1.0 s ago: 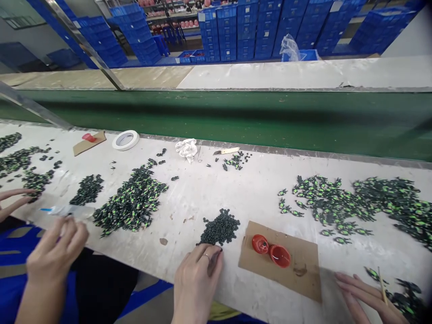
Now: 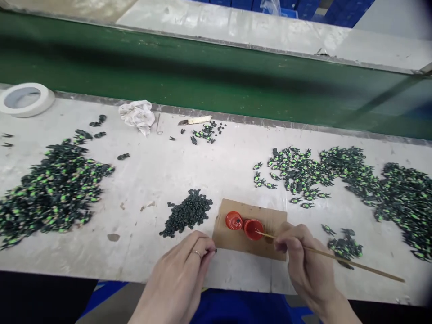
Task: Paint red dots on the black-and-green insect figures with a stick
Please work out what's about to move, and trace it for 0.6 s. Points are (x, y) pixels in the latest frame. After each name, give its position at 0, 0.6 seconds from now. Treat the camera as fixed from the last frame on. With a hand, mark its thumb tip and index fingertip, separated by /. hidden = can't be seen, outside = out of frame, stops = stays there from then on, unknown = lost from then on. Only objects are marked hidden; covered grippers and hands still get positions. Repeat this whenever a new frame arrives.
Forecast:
thin wooden stick: (331, 257) (310, 252)
small black plastic piece: (215, 251) (236, 255)
left hand: (206, 251)/(211, 260) (226, 257)/(235, 260)
right hand: (287, 232)/(280, 249) (274, 231)/(272, 248)

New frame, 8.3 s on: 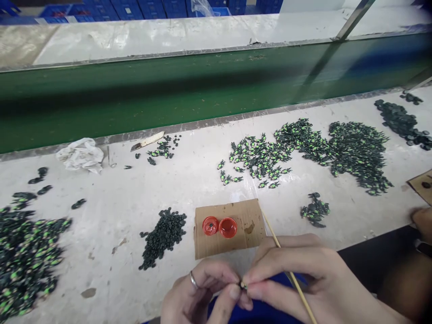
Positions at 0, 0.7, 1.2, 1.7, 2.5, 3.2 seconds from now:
thin wooden stick: (289, 268) (280, 250) (283, 225) (285, 210) (285, 227) (271, 236)
black-and-green insect figure: (243, 285) (237, 227) (244, 181) stops
right hand: (243, 290)/(241, 303) (238, 221)/(237, 218) (246, 181)/(251, 181) (264, 201)/(263, 200) (264, 212)/(257, 209) (240, 227)/(235, 237)

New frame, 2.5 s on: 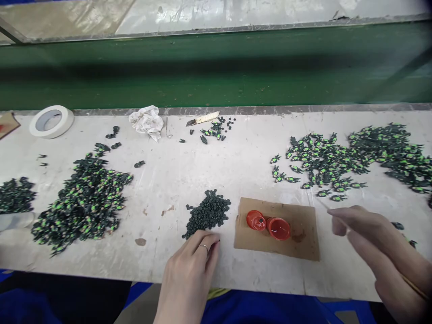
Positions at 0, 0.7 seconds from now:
thin wooden stick: (385, 258) (366, 264)
left hand: (212, 244)/(219, 244) (196, 252)/(213, 249)
right hand: (350, 230)/(327, 221) (313, 237)/(297, 245)

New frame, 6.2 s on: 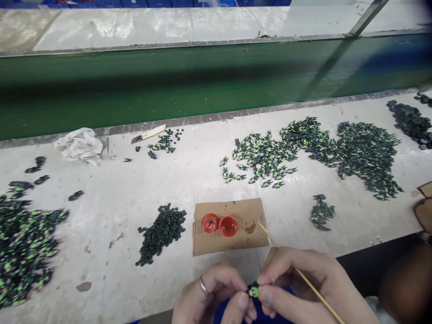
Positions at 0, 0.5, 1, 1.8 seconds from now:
thin wooden stick: (300, 273) (301, 269) (324, 196) (324, 216)
black-and-green insect figure: (253, 292) (256, 285) (291, 184) (289, 183)
right hand: (255, 299)/(259, 303) (253, 282)/(262, 282) (298, 184)/(297, 184) (294, 193)/(293, 194)

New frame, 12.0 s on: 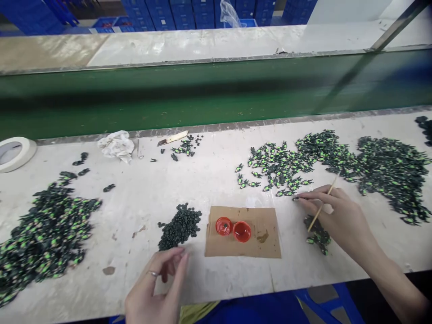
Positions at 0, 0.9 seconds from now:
thin wooden stick: (322, 205) (350, 241)
left hand: (186, 256)/(181, 256) (188, 245)/(191, 247)
right hand: (301, 197)/(299, 197) (327, 210)/(284, 207)

